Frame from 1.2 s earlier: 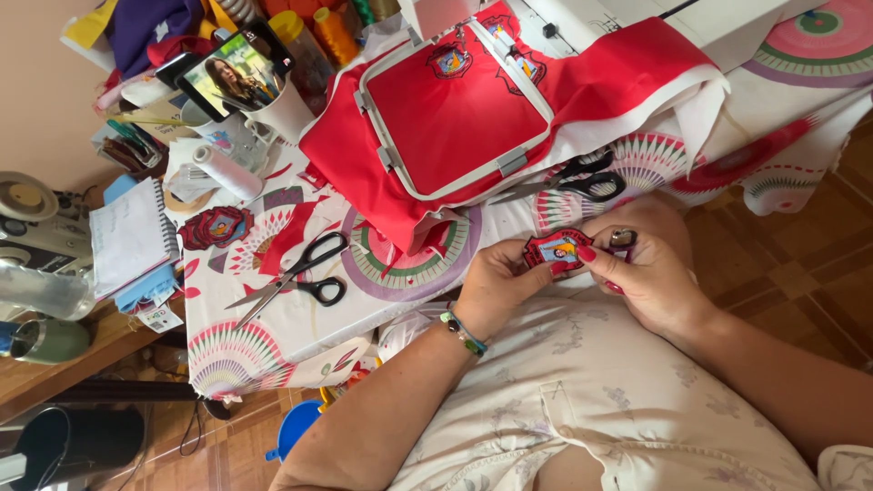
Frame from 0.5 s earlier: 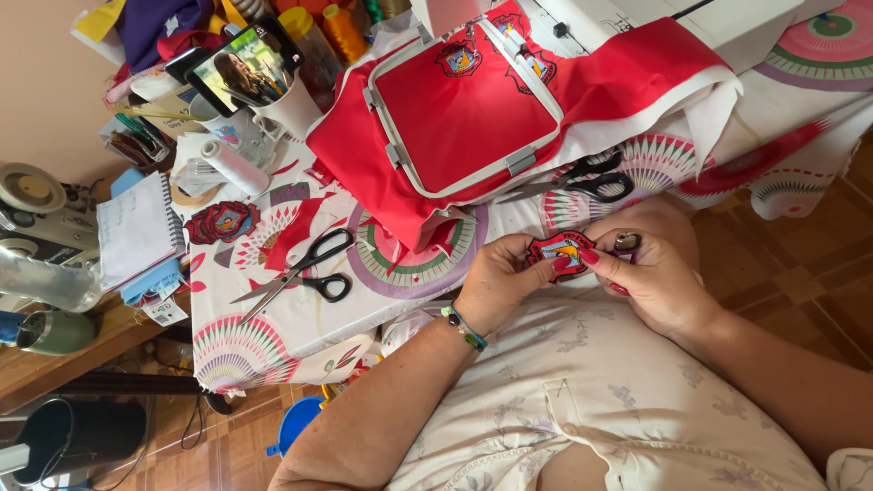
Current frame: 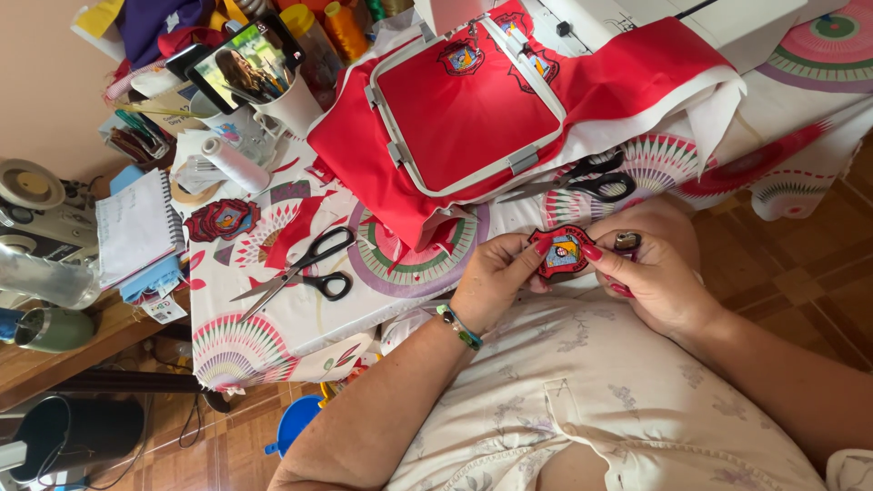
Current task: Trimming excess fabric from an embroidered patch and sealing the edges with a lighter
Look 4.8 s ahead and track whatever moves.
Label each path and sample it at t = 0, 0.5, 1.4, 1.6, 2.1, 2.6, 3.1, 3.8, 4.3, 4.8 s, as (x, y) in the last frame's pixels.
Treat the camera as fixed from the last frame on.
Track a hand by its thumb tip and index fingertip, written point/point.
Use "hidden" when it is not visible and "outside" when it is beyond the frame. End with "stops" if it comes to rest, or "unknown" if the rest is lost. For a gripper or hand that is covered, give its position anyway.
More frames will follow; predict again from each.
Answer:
red embroidered crest patch: (562, 252) (561, 252) (559, 251) (557, 248) (555, 253) (554, 250) (554, 252) (552, 252) (550, 251) (534, 255)
purple lighter: (623, 261) (621, 261) (623, 262) (620, 262) (597, 275) (593, 274) (588, 275) (589, 274) (607, 258) (603, 255)
left hand: (543, 247)/(547, 252) (554, 254)/(554, 252) (556, 258)/(554, 255) (546, 257)/(545, 260) (553, 264)/(550, 252) (549, 262)/(543, 253) (551, 265)/(546, 257) (550, 266)/(542, 257) (536, 266)/(532, 268) (539, 284)/(543, 264)
right hand: (590, 249)/(591, 260) (587, 248)/(591, 257) (590, 249)/(593, 258) (591, 249)/(592, 258) (585, 240)/(579, 266) (577, 244)/(569, 262) (577, 242)/(566, 250) (583, 243)/(574, 247) (606, 220)/(584, 234) (572, 258)/(579, 263)

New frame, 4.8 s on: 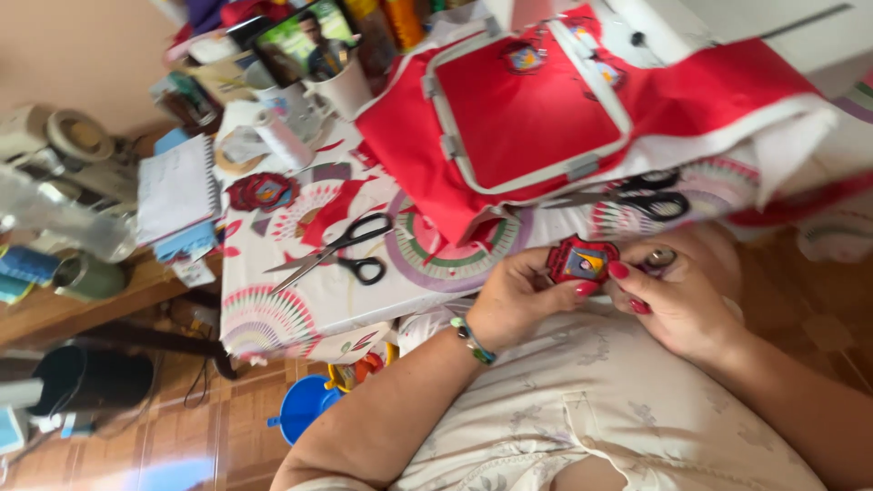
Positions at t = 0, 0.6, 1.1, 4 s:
red embroidered crest patch: (582, 262) (217, 185) (246, 191) (253, 178)
purple lighter: (653, 270) (578, 272) (407, 259) (341, 166)
left hand: (586, 291)/(590, 272) (227, 198)/(204, 185) (261, 191)/(255, 186) (337, 261)/(306, 228)
right hand: (620, 269)/(626, 275) (564, 292)/(545, 276) (400, 267)/(372, 245) outside

